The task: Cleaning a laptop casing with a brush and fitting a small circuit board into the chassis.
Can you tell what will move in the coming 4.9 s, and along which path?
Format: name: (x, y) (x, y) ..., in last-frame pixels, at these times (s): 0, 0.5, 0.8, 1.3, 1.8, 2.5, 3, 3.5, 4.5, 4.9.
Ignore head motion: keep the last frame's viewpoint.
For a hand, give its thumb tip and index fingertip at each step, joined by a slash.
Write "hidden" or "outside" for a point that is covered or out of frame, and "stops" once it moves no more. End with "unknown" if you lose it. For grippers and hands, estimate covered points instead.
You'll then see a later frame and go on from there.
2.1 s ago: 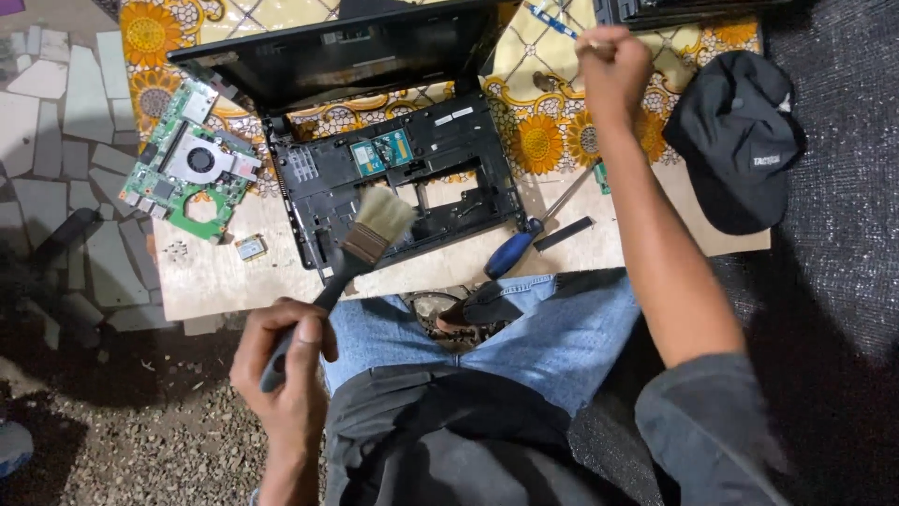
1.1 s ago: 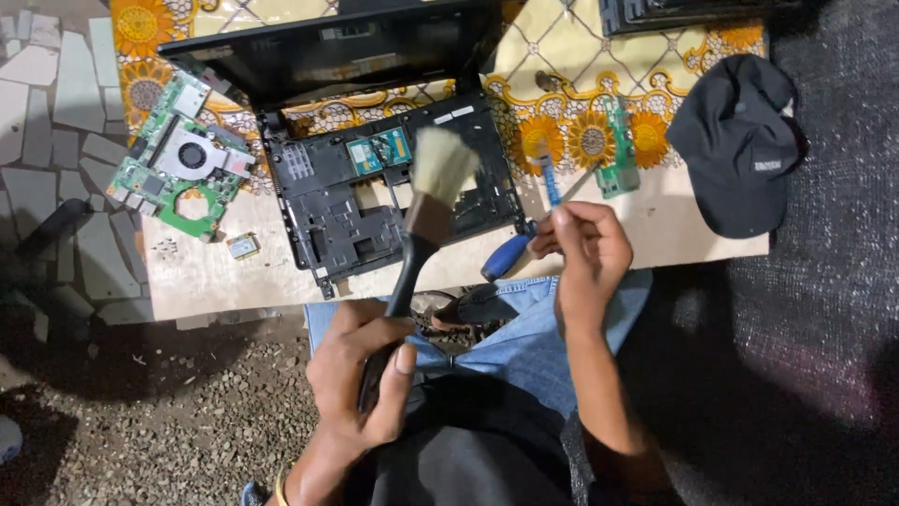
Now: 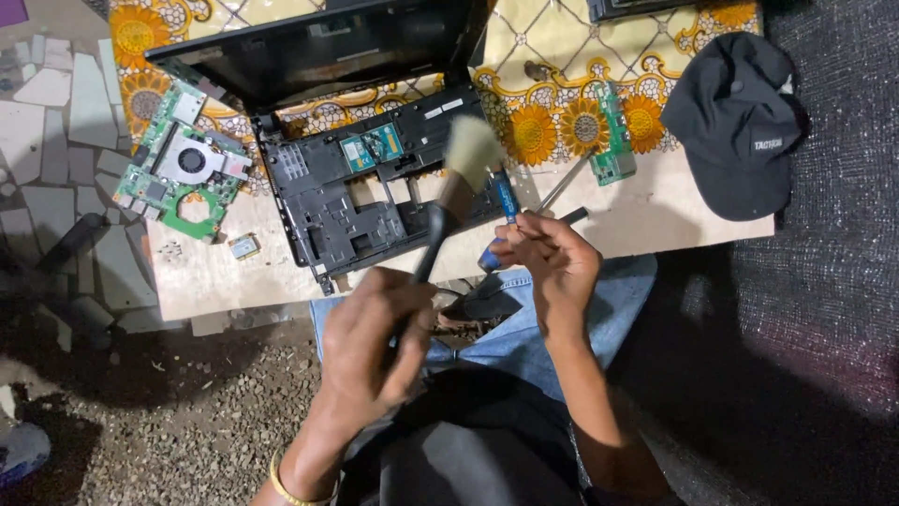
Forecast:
paintbrush with dark handle: (434, 236) (454, 269) (446, 284) (408, 280) (384, 263) (438, 285) (459, 295) (312, 243) (347, 263) (457, 323)
narrow blue circuit board with ribbon cable: (507, 198) (513, 216) (500, 188) (491, 233) (486, 227) (508, 228) (486, 214) (466, 251) (497, 218) (498, 218)
left hand: (418, 315)/(426, 314) (435, 327)/(442, 328) (410, 328)/(420, 347) (384, 339)/(393, 339) (372, 338)/(379, 341) (408, 345)/(415, 353) (425, 348)/(433, 353) (293, 307)/(313, 302) (325, 327)/(343, 324) (432, 375)/(443, 381)
right hand: (509, 237)/(516, 220) (515, 237)/(519, 219) (508, 241)/(510, 230) (503, 252)/(506, 240) (510, 257)/(509, 242) (513, 250)/(510, 234) (524, 254)/(525, 243) (501, 260)/(498, 248) (536, 237)/(535, 221) (537, 239)/(544, 220)

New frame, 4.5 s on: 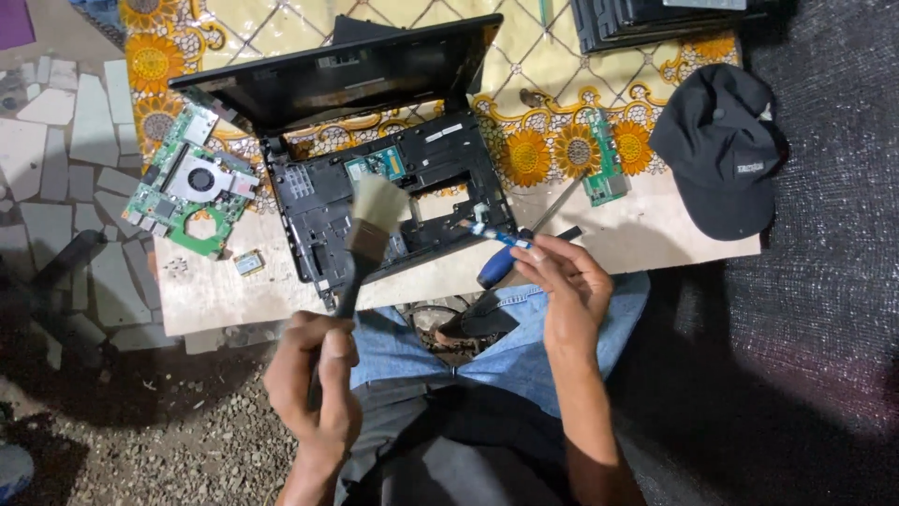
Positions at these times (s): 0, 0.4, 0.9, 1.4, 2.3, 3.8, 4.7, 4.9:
paintbrush with dark handle: (357, 275) (462, 334) (468, 322) (471, 312) (394, 266) (401, 302) (414, 295) (423, 316)
narrow blue circuit board with ribbon cable: (497, 235) (498, 235) (483, 237) (482, 233) (496, 281) (490, 259) (508, 252) (513, 253)
left hand: (335, 337)/(352, 334) (439, 383)/(448, 390) (455, 378)/(465, 377) (459, 358)/(466, 363) (402, 335)/(405, 325) (371, 354)/(375, 323) (395, 341)/(395, 328) (397, 347)/(404, 337)
right hand: (535, 253)/(534, 237) (536, 255)/(542, 237) (530, 255)/(536, 240) (530, 260)/(533, 246) (526, 265)/(528, 258) (498, 292)/(493, 283) (523, 279)/(510, 277) (523, 277)/(513, 273)

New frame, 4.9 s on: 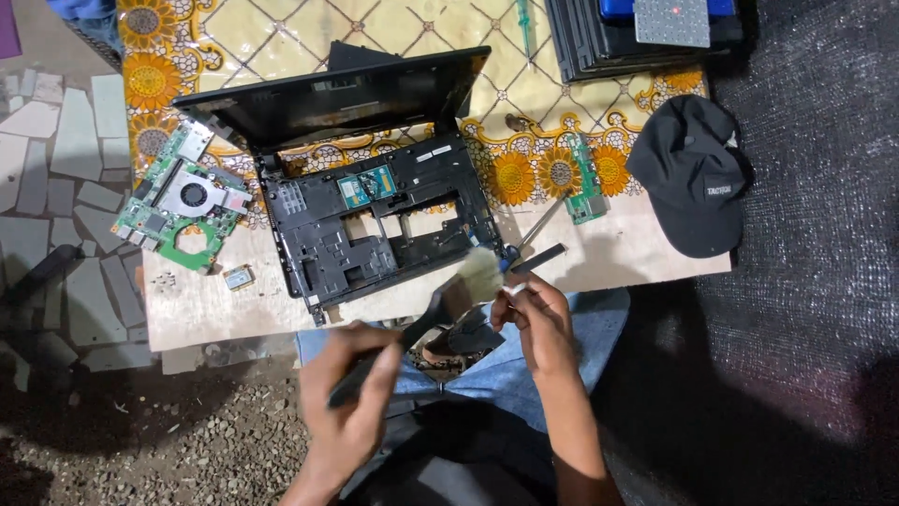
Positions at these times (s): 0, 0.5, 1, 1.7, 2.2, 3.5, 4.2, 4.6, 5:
paintbrush with dark handle: (419, 325) (380, 286) (354, 274) (399, 297) (443, 326) (442, 333) (373, 266) (407, 267) (376, 257)
narrow blue circuit board with ribbon cable: (503, 267) (478, 250) (473, 251) (478, 250) (488, 229) (504, 254) (454, 334) (431, 333) (418, 350)
left hand: (393, 355)/(399, 345) (352, 338)/(349, 323) (338, 320)/(334, 309) (384, 340)/(391, 331) (426, 366)/(426, 358) (418, 355)/(419, 354) (388, 335)/(396, 314) (412, 333)/(417, 322) (389, 306)/(398, 298)
right hand: (512, 290)/(503, 286) (500, 279)/(494, 282) (494, 283)/(495, 296) (491, 289)/(487, 281) (503, 279)/(496, 270) (516, 292)/(501, 274) (459, 341)/(444, 346) (484, 358)/(432, 361) (430, 378)/(429, 395)

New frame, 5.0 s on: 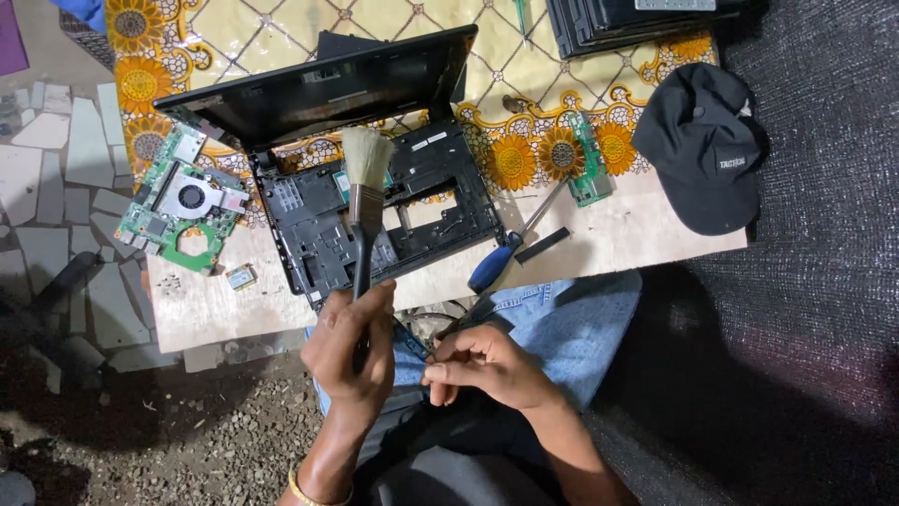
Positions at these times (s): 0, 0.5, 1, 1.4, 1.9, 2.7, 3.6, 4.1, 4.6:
paintbrush with dark handle: (364, 250) (429, 300) (419, 326) (433, 323) (472, 340) (455, 327) (374, 304) (391, 323) (348, 265)
narrow blue circuit board with ribbon cable: (413, 343) (480, 257) (468, 247) (512, 255) (505, 243) (503, 244) (486, 256) (460, 265) (416, 322)
left hand: (380, 300)/(388, 292) (409, 345)/(415, 327) (385, 369)/(396, 359) (413, 355)/(425, 342) (456, 389)/(467, 375) (433, 370)/(441, 367) (328, 331)/(343, 320) (355, 325)/(366, 333) (390, 317)/(375, 306)
right hand: (428, 371)/(428, 388) (488, 282)/(482, 297) (505, 284)/(498, 295) (537, 278)/(529, 298) (543, 277)/(541, 303) (542, 276)/(543, 301) (505, 286)/(511, 297) (500, 298)/(501, 300) (444, 345)/(452, 347)

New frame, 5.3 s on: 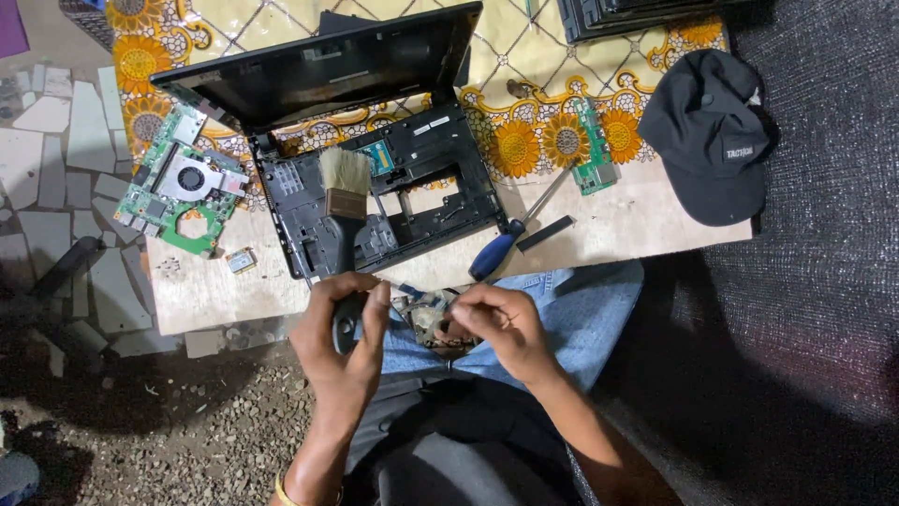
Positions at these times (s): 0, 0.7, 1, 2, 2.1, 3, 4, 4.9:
paintbrush with dark handle: (346, 246) (411, 289) (414, 292) (359, 261) (366, 259) (404, 273) (519, 171) (563, 173)
narrow blue circuit board with ribbon cable: (413, 292) (456, 225) (459, 223) (470, 236) (473, 235) (490, 246) (609, 254) (613, 255)
left hand: (383, 296)/(375, 291) (379, 325)/(395, 302) (375, 329)/(390, 307) (349, 298)/(350, 276) (354, 308)/(356, 285) (378, 329)/(385, 307) (537, 194)/(513, 147) (566, 240)/(568, 178)
right hand: (458, 315)/(452, 319) (498, 259)/(495, 262) (496, 263)/(498, 264) (507, 264)/(501, 269) (504, 263)/(500, 266) (509, 264)/(508, 272) (624, 288)/(616, 296) (628, 290)/(617, 294)

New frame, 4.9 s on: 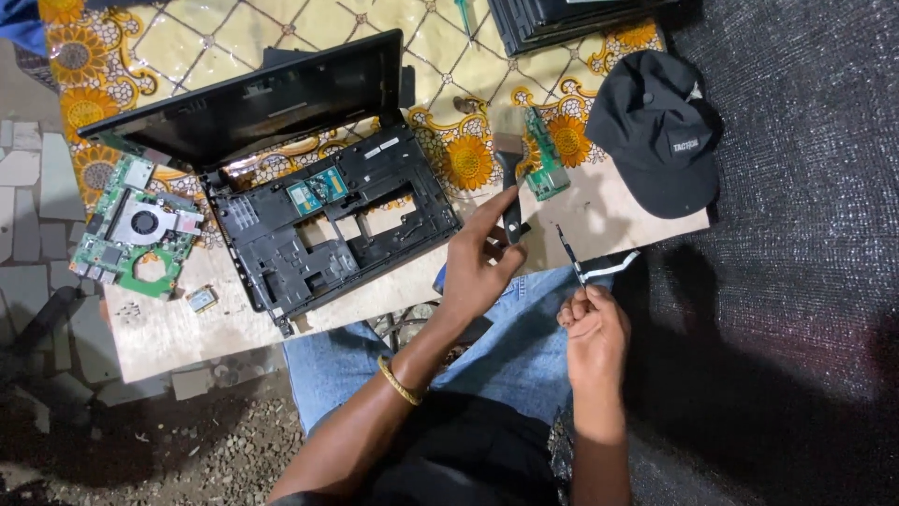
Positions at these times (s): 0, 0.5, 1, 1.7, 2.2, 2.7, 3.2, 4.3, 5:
paintbrush with dark handle: (510, 183) (493, 192) (331, 313) (255, 317) (237, 311) (212, 280) (320, 251) (326, 264) (158, 290)
narrow blue circuit board with ribbon cable: (572, 257) (565, 237) (541, 152) (498, 133) (498, 133) (498, 133) (498, 133) (498, 133) hidden
black laptop inner frame panel: (339, 221) (339, 221) (339, 221) (339, 221) (340, 228) (464, 288) (622, 230) (579, 211) (541, 202)
left hand: (521, 247)/(515, 187) (493, 239)/(493, 190) (285, 354)/(296, 339) (204, 365)/(205, 350) (190, 361)/(184, 336) (183, 307)/(173, 297) (312, 270)/(308, 265) (302, 258)/(307, 265) (103, 309)/(114, 313)
right hand: (593, 289)/(583, 294) (580, 268)/(567, 271) (538, 180)/(534, 185) (452, 205)/(467, 187) (426, 209)/(433, 165) (533, 273)/(572, 236) (629, 293)/(653, 281) (614, 279)/(642, 267) (591, 272)/(624, 258)

